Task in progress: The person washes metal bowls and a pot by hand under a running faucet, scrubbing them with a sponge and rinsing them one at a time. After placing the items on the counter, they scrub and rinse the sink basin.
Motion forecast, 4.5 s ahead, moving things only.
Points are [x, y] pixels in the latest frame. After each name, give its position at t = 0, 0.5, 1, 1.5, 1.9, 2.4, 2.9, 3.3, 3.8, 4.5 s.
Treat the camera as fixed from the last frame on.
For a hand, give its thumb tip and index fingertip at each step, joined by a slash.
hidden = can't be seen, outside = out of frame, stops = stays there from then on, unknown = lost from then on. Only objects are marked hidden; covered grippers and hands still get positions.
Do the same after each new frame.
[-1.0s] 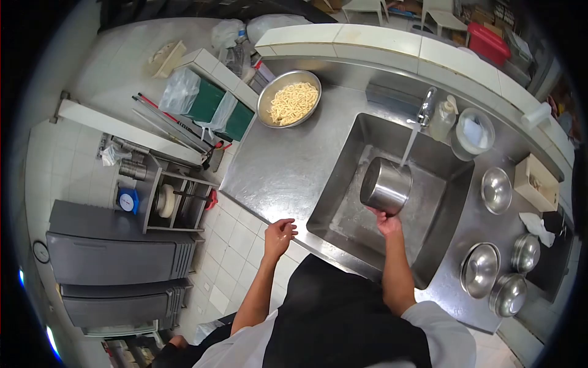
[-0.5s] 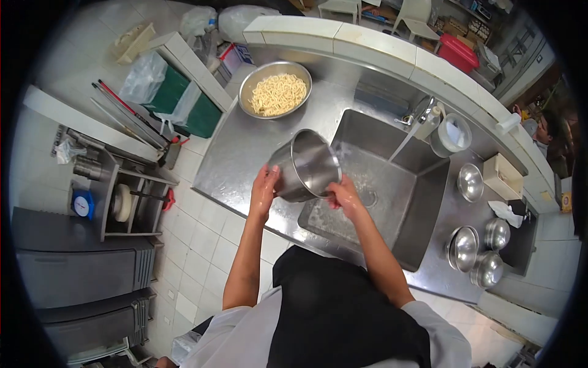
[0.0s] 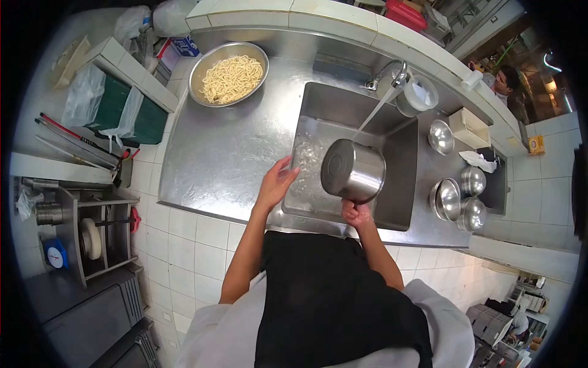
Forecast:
steel pot: [353, 171] [328, 183] [223, 166] stops
nested steel mixing bowls: [446, 200] [446, 200] [446, 200] [443, 196] [433, 182] [435, 190] [478, 217] [471, 214] stops
small steel bowl: [441, 137] [441, 137] [441, 137] [441, 137] [441, 137] [441, 137] [441, 137] [439, 137] [488, 185] [476, 179]
left hand: [299, 170]/[291, 157] [308, 162]/[304, 160] [195, 166]/[189, 164] [412, 168]/[413, 157] [431, 171]/[427, 158] [431, 175]/[428, 155] [486, 208]/[488, 202] [435, 154]/[437, 150] [488, 183]/[484, 186] [281, 170]/[265, 161]
right hand: [352, 190]/[347, 195] [327, 190]/[317, 204] [338, 185]/[335, 178] [445, 208]/[439, 207] [438, 198]/[449, 182] [464, 205]/[457, 192] [492, 225]/[488, 220] [456, 230]/[453, 227] [502, 183]/[496, 182] [433, 188]/[430, 186]

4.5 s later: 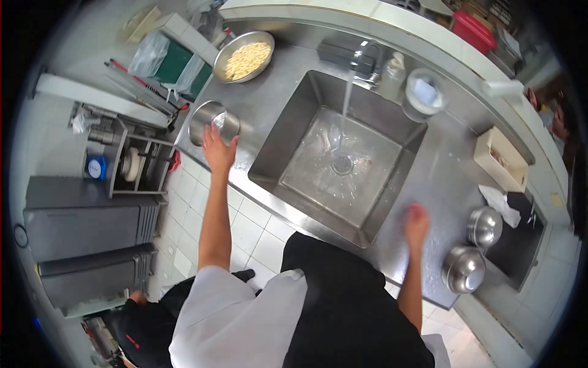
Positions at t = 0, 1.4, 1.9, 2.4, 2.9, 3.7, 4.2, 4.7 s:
steel pot: [214, 125] [422, 216] [459, 190] stops
left hand: [236, 136]/[223, 126] [401, 187]/[396, 195] [357, 80]/[357, 77] [346, 177]/[346, 171] [348, 170]/[350, 168] [345, 173]/[342, 168] [351, 168]/[348, 165] [326, 159]/[321, 151]
right hand: [414, 211]/[414, 208] [434, 233]/[441, 241] [436, 222]/[445, 220] [407, 222]/[420, 215] [406, 220]/[416, 214] [402, 227]/[414, 222] [407, 227]/[420, 231] [404, 227]/[416, 232]

